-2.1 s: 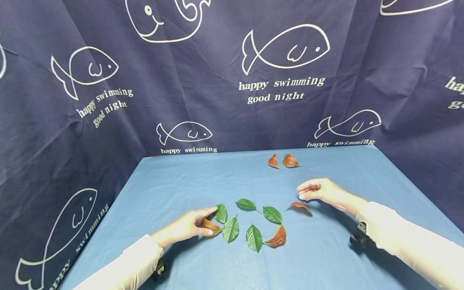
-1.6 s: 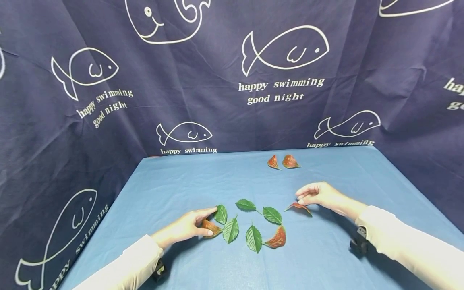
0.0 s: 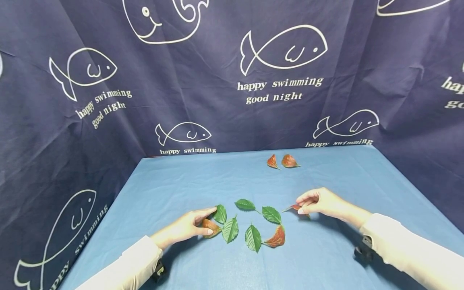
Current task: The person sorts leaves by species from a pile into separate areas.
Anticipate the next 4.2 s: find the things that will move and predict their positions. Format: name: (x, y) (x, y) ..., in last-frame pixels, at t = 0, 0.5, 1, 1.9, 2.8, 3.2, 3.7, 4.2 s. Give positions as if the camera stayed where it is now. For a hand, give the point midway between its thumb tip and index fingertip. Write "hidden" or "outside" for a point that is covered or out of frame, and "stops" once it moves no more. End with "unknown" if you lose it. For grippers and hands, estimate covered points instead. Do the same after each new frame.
red leaf with yellow underside: (297, 208) (296, 209) (293, 208) (294, 200) (286, 193) (281, 187) (276, 178) (275, 170)
right hand: (303, 208) (302, 212) (300, 207) (298, 193) (291, 185) (287, 181) (284, 171) (283, 164)

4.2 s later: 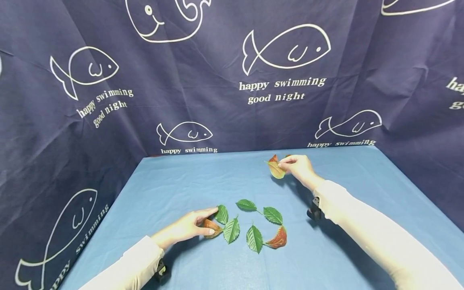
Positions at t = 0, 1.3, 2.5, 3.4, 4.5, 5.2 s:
red leaf with yellow underside: (276, 170) (266, 162) (257, 161) stops
right hand: (285, 164) (275, 160) (266, 159) (268, 158) (270, 156) (276, 153)

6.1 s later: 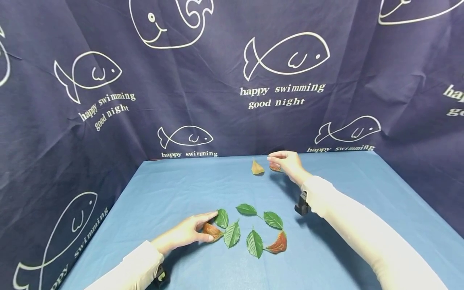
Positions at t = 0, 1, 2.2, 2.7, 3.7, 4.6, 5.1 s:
red-orange leaf: (279, 244) (279, 244) (279, 244) (279, 244) (278, 243) (267, 204) (264, 193)
right hand: (273, 157) (267, 172) (280, 211) (286, 225) (291, 239) (281, 209) (276, 198)

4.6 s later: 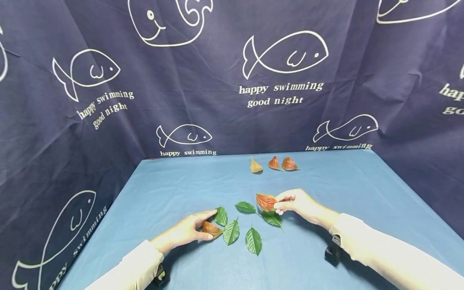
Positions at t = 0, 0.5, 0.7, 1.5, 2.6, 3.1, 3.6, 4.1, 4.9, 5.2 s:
red-orange leaf: (266, 202) (263, 191) (262, 186) (257, 169) (250, 160) (245, 159) (245, 163) (243, 164) stops
right hand: (280, 207) (275, 196) (274, 191) (267, 175) (259, 165) (253, 162) (253, 167) (250, 169) stops

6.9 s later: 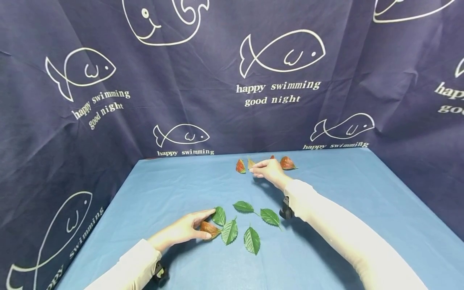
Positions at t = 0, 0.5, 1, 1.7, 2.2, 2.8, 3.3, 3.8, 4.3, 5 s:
orange-brown leaf: (210, 230) (210, 230) (210, 230) (210, 230) (211, 230) (212, 230) (213, 231) (214, 230) (215, 221) (219, 203)
left hand: (218, 223) (216, 223) (214, 222) (214, 225) (213, 228) (212, 228) (212, 228) (212, 228) (213, 222) (217, 204)
right hand: (256, 169) (253, 177) (261, 182) (268, 200) (272, 214) (274, 224) (275, 228) (274, 231) stops

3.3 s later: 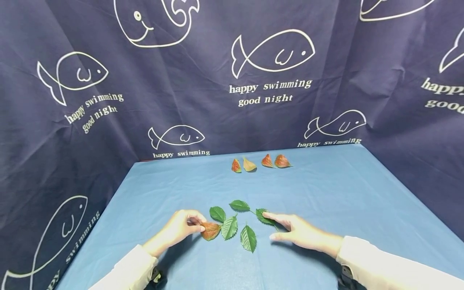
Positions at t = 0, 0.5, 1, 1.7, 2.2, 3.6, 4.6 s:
orange-brown leaf: (210, 230) (211, 230) (211, 220) (215, 202) (219, 196) (218, 168) (219, 158)
left hand: (208, 228) (209, 228) (210, 221) (213, 203) (218, 197) (218, 169) (219, 161)

